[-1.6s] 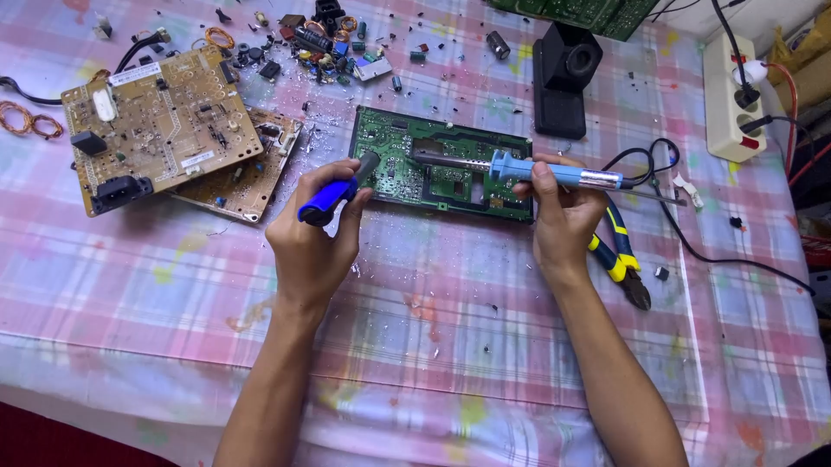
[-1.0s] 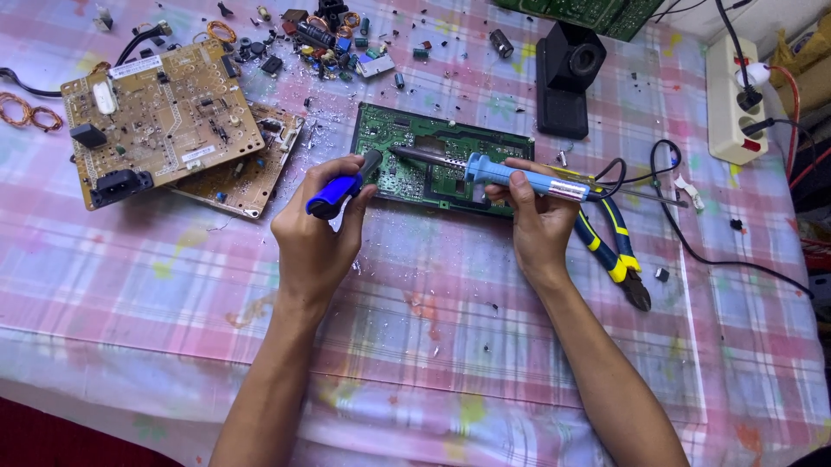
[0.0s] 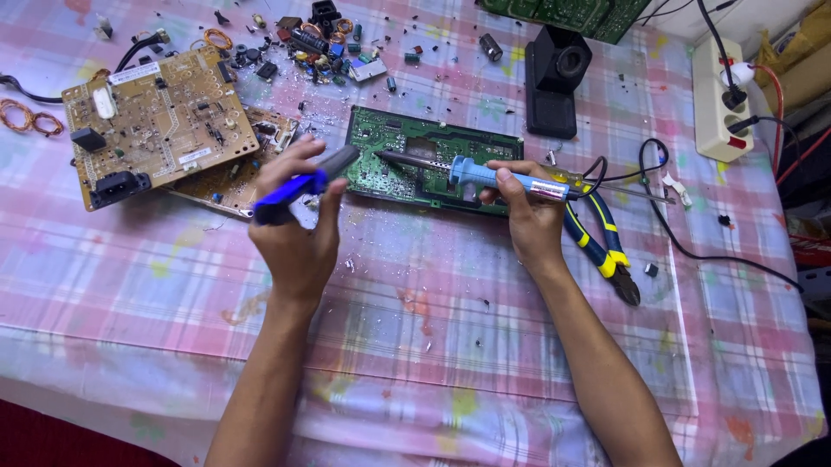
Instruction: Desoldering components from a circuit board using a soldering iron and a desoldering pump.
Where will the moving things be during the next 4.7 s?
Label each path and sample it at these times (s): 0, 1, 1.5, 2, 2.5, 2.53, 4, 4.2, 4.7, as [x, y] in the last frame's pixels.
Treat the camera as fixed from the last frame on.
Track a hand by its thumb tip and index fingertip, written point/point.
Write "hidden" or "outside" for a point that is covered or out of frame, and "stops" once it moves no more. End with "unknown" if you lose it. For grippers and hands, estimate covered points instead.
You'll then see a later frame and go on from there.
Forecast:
blue and grey desoldering pump: [306, 184] [312, 215] [277, 193] [311, 176] [309, 172] stops
left hand: [346, 173]/[318, 164] [314, 206]/[272, 225] [326, 190]/[302, 179] [346, 174]/[322, 167] [331, 170]/[316, 164] [331, 170]/[317, 165] [347, 172]/[318, 160] stops
right hand: [499, 167]/[490, 163] [482, 181]/[476, 174] [495, 169]/[487, 163] [482, 179]/[483, 172] [475, 188]/[476, 178] stops

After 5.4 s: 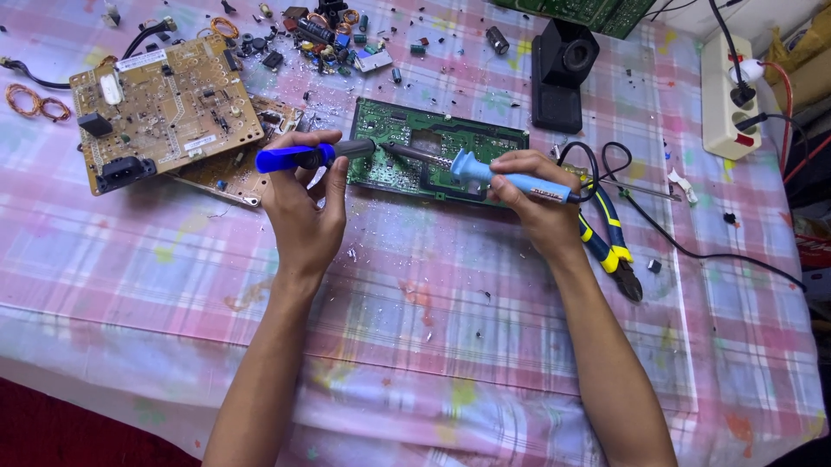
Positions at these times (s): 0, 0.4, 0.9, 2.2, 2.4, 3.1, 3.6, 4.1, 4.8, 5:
light blue soldering iron: [480, 173] [486, 168] [479, 167] [484, 149] [484, 149] [483, 151] [484, 154] stops
right hand: [490, 176]/[492, 166] [505, 163]/[506, 155] [497, 164]/[496, 158] [510, 133]/[506, 137] [512, 132]/[505, 138] [504, 136]/[498, 140] [508, 141]/[501, 144] [505, 141]/[496, 144] [501, 147]/[495, 144] [500, 149]/[494, 148]

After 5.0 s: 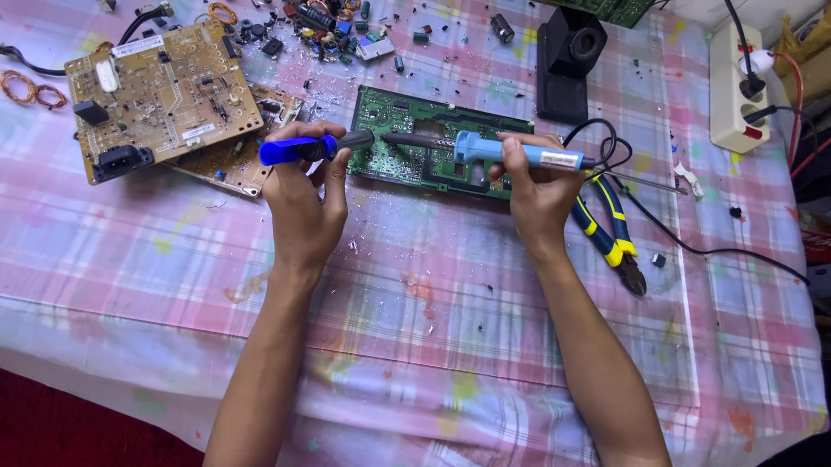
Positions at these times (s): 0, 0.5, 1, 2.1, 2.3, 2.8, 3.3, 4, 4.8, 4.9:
light blue soldering iron: [483, 149] [476, 155] [480, 153] [491, 147] [494, 146] [501, 146] [494, 150] [490, 150] [480, 161] [476, 166]
right hand: [504, 140]/[498, 139] [495, 151]/[490, 145] [504, 142]/[497, 143] [516, 132]/[509, 137] [522, 132]/[513, 138] [530, 131]/[523, 137] [521, 135]/[514, 140] [521, 136]/[511, 140] [498, 163]/[497, 154] [495, 171]/[494, 162]

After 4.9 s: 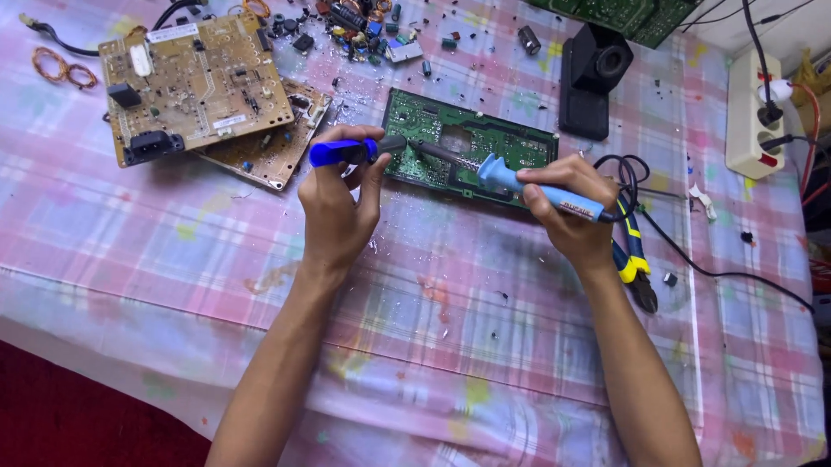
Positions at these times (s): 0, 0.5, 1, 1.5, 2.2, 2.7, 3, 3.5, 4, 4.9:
blue and grey desoldering pump: [358, 150] [359, 150] [360, 149] [365, 151] [373, 156] stops
left hand: [387, 152]/[363, 134] [385, 152]/[361, 134] [388, 151]/[364, 134] [390, 152]/[369, 137] [398, 158]/[378, 141] stops
right hand: [524, 182]/[523, 173] [530, 178]/[526, 173] [533, 162]/[528, 159] [533, 177]/[528, 168] [539, 170]/[533, 165] stops

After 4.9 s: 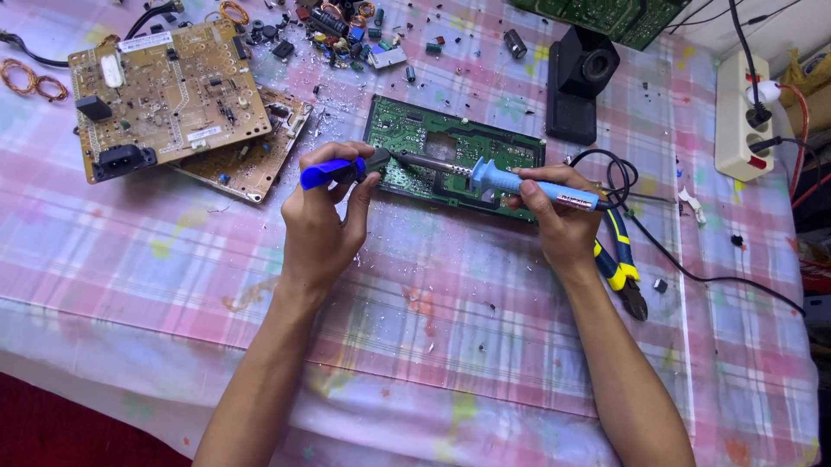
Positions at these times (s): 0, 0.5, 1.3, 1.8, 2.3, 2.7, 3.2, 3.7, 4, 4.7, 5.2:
light blue soldering iron: [497, 178] [503, 171] [504, 172] [501, 171] [506, 171] [502, 169] [504, 171] [504, 168] [506, 163] [506, 164] [501, 169]
right hand: [520, 180]/[519, 173] [535, 166]/[531, 165] [536, 162]/[533, 165] [525, 171]/[527, 166] [534, 169]/[531, 166] [532, 168]/[526, 165] [535, 164]/[531, 164] [537, 161]/[532, 163] [540, 149]/[532, 158] [536, 154]/[532, 157] [536, 161]/[530, 162]

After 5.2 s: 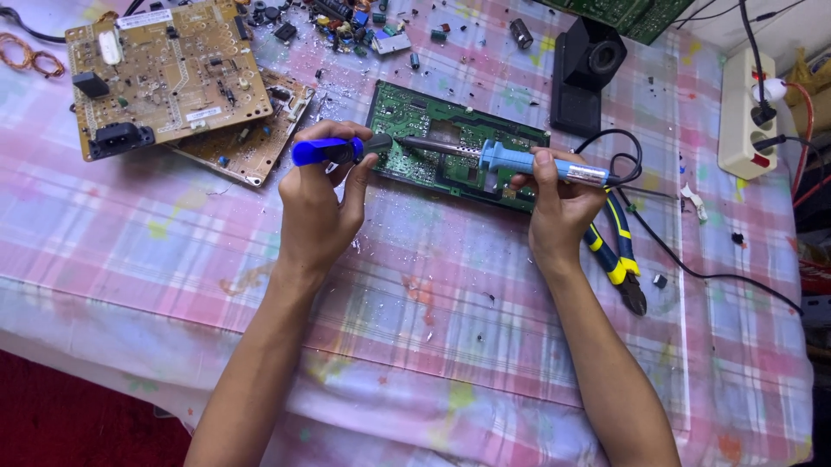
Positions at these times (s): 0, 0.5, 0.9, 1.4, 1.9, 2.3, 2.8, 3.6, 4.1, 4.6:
light blue soldering iron: [505, 158] [505, 161] [504, 159] [506, 158] [517, 158] [507, 161] [492, 184] [469, 203] [461, 208] [456, 210]
left hand: [371, 150]/[347, 133] [376, 154]/[356, 136] stops
right hand: [541, 150]/[535, 152] [537, 157]/[530, 155] [541, 150]/[531, 152] [537, 146]/[533, 152] [548, 153]/[544, 148] [535, 156]/[531, 150] [505, 194]/[509, 190] [474, 225]/[473, 225] [467, 232]/[463, 231] [462, 234]/[460, 233]

